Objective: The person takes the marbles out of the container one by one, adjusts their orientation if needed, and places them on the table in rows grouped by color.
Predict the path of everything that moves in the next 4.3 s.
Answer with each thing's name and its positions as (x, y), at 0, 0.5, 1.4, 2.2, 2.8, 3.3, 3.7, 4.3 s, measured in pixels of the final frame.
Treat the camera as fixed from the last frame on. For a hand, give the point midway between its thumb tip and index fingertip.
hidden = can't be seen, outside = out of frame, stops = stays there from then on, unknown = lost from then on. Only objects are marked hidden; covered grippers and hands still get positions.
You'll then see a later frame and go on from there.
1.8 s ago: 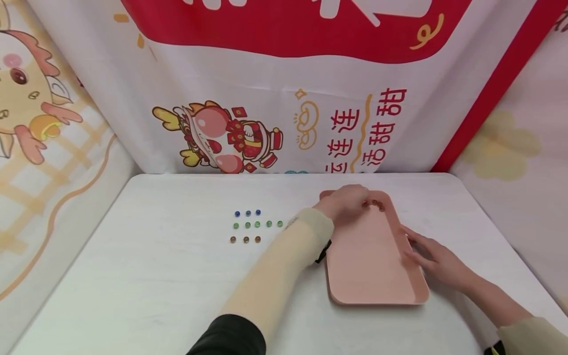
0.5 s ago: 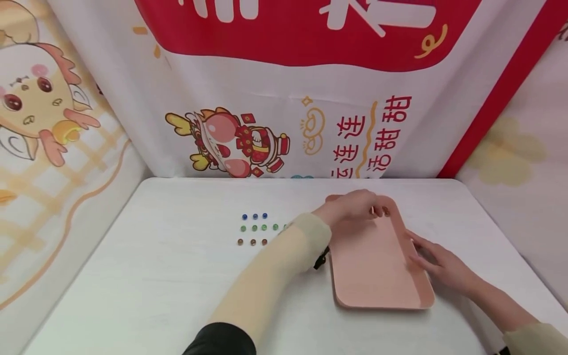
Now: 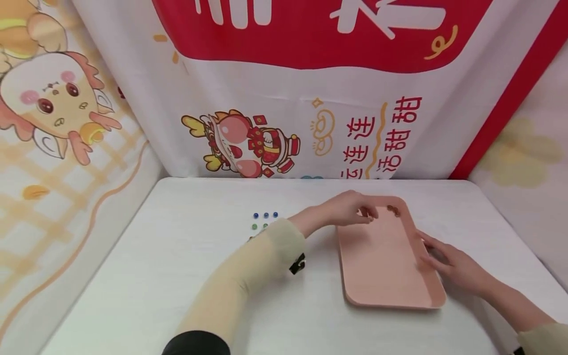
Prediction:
brown glass marble: (370, 218) (332, 213) (285, 230) (287, 240) stops
left hand: (369, 219) (331, 217) (284, 231) (284, 240) (293, 218) (330, 215) (361, 215) (382, 215)

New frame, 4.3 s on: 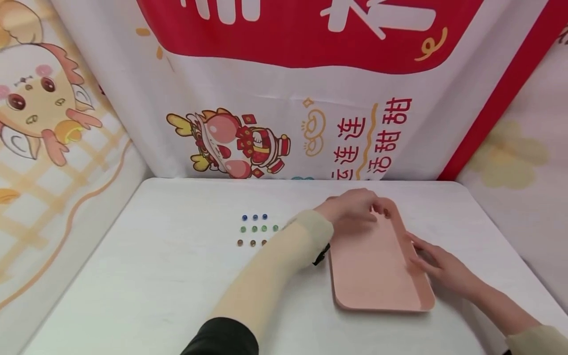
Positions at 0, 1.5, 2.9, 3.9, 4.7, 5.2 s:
brown glass marble: hidden (388, 225) (329, 216) (287, 237) (288, 241) (287, 242)
left hand: (373, 216) (384, 226) (327, 220) (284, 239) (285, 244) (288, 230)

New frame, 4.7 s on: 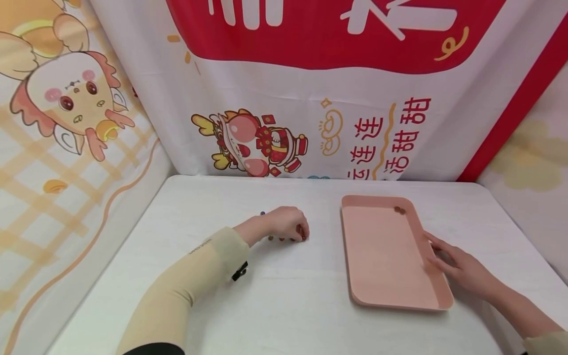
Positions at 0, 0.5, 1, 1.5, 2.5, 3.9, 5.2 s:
brown glass marble: (397, 209) (397, 209) (397, 209) (397, 209) (397, 209) (393, 216) (337, 213)
left hand: (301, 239) (304, 226) (334, 217) (356, 214) (387, 210) (389, 216) (335, 216)

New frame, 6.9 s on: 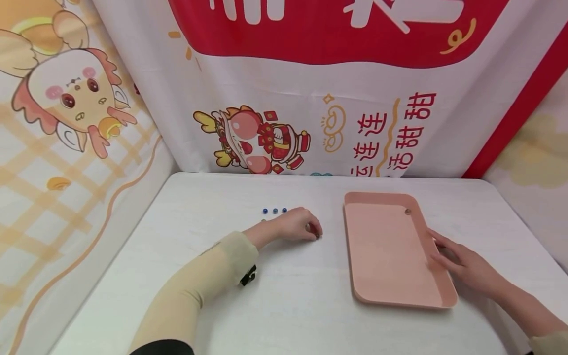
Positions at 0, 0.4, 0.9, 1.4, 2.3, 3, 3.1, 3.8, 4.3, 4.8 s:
left hand: (316, 237) (316, 237) (318, 219) (347, 210) (386, 214) (404, 214) (405, 215) (401, 218) (402, 221) (394, 216)

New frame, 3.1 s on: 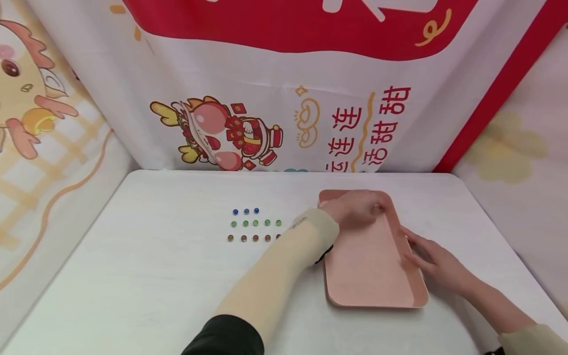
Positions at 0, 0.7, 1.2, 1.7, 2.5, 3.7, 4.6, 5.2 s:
brown glass marble: hidden hidden (379, 213) (375, 214) (365, 228) (304, 217) (304, 237) (304, 238)
left hand: (379, 213) (376, 216) (376, 220) (369, 216) (362, 229) (302, 218) (300, 238) (300, 239)

